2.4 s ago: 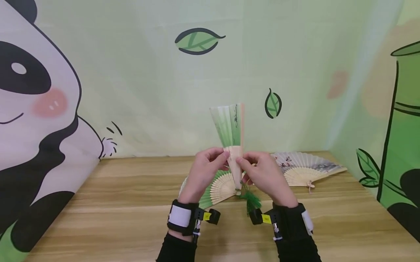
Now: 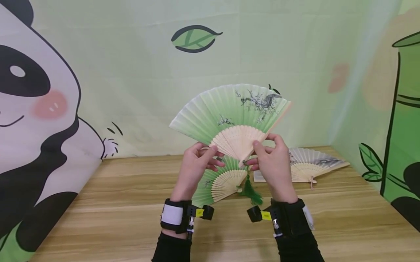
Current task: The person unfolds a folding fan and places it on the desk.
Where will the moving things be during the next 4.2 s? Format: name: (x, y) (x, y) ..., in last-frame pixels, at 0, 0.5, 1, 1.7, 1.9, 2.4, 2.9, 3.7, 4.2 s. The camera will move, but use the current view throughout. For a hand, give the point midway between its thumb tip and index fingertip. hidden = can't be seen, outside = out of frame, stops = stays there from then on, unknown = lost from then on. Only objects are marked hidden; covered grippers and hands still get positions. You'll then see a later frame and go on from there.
green folding fan with tassel: (236, 124) (236, 121) (237, 117) (239, 114) (239, 112) (238, 109) (236, 112) (160, 137) (131, 158)
left hand: (215, 147) (213, 145) (213, 144) (211, 143) (211, 142) (208, 142) (208, 142) (135, 151) (77, 187)
right hand: (252, 137) (256, 136) (259, 136) (261, 138) (261, 139) (259, 142) (258, 142) (191, 150) (163, 163)

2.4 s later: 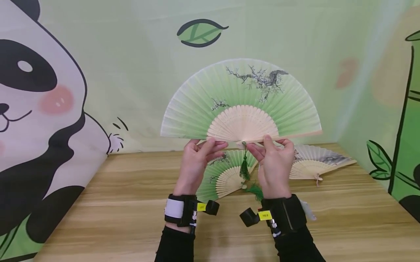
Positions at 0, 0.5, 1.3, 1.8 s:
green folding fan with tassel: (242, 104) (240, 107) (165, 134) (137, 155)
left hand: (213, 138) (212, 138) (140, 149) (87, 185)
right hand: (264, 137) (263, 136) (196, 145) (168, 158)

